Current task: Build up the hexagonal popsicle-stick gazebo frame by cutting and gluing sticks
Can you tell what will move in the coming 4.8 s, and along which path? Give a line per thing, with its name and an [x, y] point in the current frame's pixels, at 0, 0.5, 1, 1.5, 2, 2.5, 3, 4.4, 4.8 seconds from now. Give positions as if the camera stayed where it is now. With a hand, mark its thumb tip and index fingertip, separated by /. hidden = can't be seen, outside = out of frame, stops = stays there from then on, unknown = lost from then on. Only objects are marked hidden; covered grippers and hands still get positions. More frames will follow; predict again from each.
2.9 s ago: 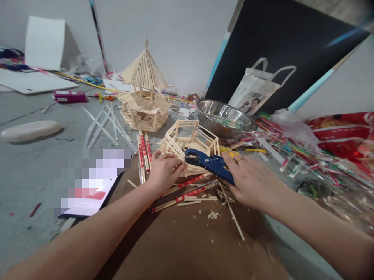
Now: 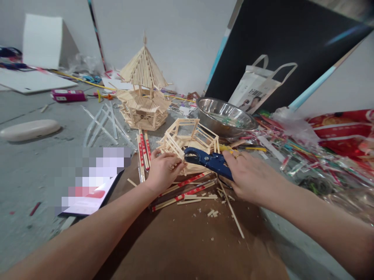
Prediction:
blue-handled cutting pliers: [216, 163] [216, 163] [223, 158] [216, 162] [216, 162] [217, 160] [230, 155] [266, 202] [270, 195]
left hand: [185, 163]/[181, 168] [184, 163]/[181, 168] [184, 163]/[181, 167] [185, 163]/[180, 167] [184, 163]/[181, 167] [184, 163]/[181, 168] [184, 163]/[181, 167] [176, 160]/[175, 167] [181, 164]/[181, 165]
right hand: [231, 174]/[225, 156] [229, 173]/[228, 164] [231, 172]/[228, 157] [229, 173]/[225, 154] [228, 173]/[225, 157] [229, 170]/[226, 161] [241, 172]/[237, 163] [264, 206]/[264, 188] [229, 177]/[223, 171]

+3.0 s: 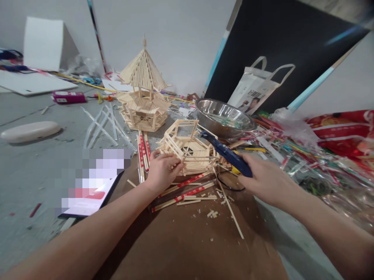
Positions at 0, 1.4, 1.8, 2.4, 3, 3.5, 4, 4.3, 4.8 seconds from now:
blue-handled cutting pliers: [229, 156] [267, 203] [305, 213] stops
left hand: [184, 164]/[180, 168] [175, 161]/[175, 167] [181, 164]/[180, 166] [182, 164]/[181, 165] stops
right hand: [240, 172]/[235, 164] [263, 206]/[263, 188] [227, 177]/[222, 171] [198, 149]/[196, 151] [227, 171]/[223, 171] [254, 181]/[248, 175] [190, 159]/[186, 157] [190, 159]/[187, 158] [220, 168]/[215, 161]

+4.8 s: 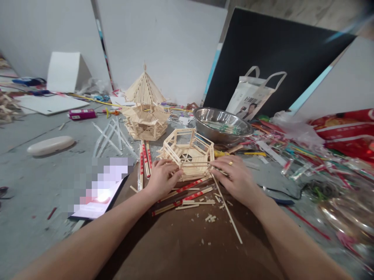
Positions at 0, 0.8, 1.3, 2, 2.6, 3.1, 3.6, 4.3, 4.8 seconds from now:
pair of short wooden sticks: [195, 203] [195, 203] [195, 203] [193, 203] [205, 189] [212, 191] [199, 182] [196, 177] [194, 179]
left hand: [181, 171]/[179, 178] [179, 171]/[180, 173] [166, 159]/[169, 158] [182, 200]/[179, 200] [193, 191]/[189, 199] [206, 198]/[202, 208] [196, 183]/[190, 192] [194, 173]/[191, 182] [190, 175]/[185, 188]
right hand: [214, 172]/[210, 166] [263, 200]/[257, 191] [227, 202]/[220, 200] [207, 204]/[205, 204] [223, 191]/[217, 188] [221, 194]/[216, 187] [213, 178]/[207, 178] [208, 185]/[199, 182] [206, 187]/[196, 182]

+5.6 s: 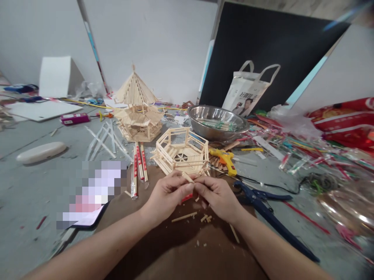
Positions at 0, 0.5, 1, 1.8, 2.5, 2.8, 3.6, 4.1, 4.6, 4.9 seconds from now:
yellow hot glue gun: [224, 158] [224, 158] [224, 158] [224, 158] [224, 158] [224, 158] [224, 158] [227, 156] [242, 139] [236, 125]
pair of short wooden sticks: [189, 179] [187, 188] [187, 193] [189, 196] [184, 183] [184, 183] [185, 184] [186, 190] [184, 186] [184, 187]
left hand: [192, 186]/[196, 187] [191, 181]/[188, 191] [194, 186]/[194, 200] [196, 184]/[199, 195] [184, 172]/[188, 172] [186, 174]/[189, 173] [188, 176]/[189, 185] [192, 181]/[190, 191] [192, 181]/[187, 187] [191, 181]/[189, 190]
right hand: [193, 185]/[188, 190] [216, 161]/[212, 165] [195, 180]/[191, 183] [196, 176]/[197, 181] [203, 185]/[196, 182] [187, 197]/[183, 202] [224, 158]/[221, 166] [229, 157]/[233, 161] [242, 146]/[249, 143] [237, 133]/[239, 131]

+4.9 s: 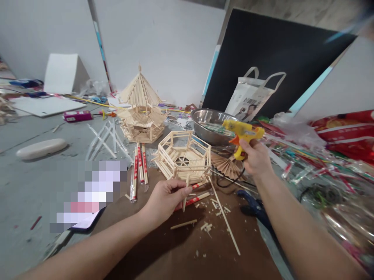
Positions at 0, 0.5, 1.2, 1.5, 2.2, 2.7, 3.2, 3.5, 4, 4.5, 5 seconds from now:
yellow hot glue gun: [244, 132] [316, 73] [235, 168] [233, 170] [231, 174] [229, 175] [230, 172] [230, 171] [229, 172] [239, 178] [231, 190]
pair of short wooden sticks: [186, 193] [189, 194] [185, 185] [184, 186] [187, 194] [187, 195] [187, 196] [187, 196] [187, 196] [183, 187] [182, 186]
left hand: [193, 188]/[191, 196] [194, 191]/[192, 207] [186, 186]/[189, 193] [186, 186]/[186, 196] [190, 184]/[194, 190] [190, 185]/[194, 191] [192, 186]/[195, 192] [192, 187]/[195, 193] [191, 185]/[195, 191] [186, 177]/[189, 182] [184, 175]/[189, 177]
right hand: [242, 139]/[244, 138] [285, 110]/[292, 106] [238, 179]/[232, 184] [234, 182]/[231, 189] [229, 187]/[225, 187] [227, 189]/[225, 191] [226, 184]/[221, 180] [226, 182]/[219, 178] [226, 186]/[221, 182] [236, 195]/[236, 195] [229, 206]/[226, 202]

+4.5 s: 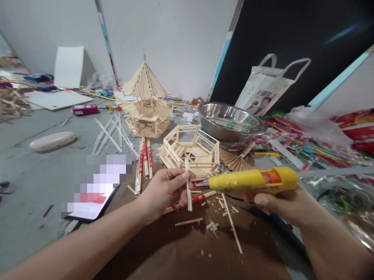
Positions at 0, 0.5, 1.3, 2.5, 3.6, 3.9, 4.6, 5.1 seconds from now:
yellow hot glue gun: [257, 181] [246, 193] [246, 197] [251, 202] [252, 172] [252, 173] [253, 174] [255, 175]
left hand: [192, 174]/[196, 179] [189, 172]/[195, 175] [189, 172]/[193, 175] [188, 171]/[193, 174] [196, 186]/[193, 197] [196, 188]/[195, 196] stops
right hand: [248, 197]/[247, 196] [239, 208]/[236, 203] [238, 213]/[236, 206] [249, 220]/[246, 210] [244, 184]/[252, 196] [245, 185]/[254, 196] [244, 189]/[258, 198] [248, 188]/[264, 203]

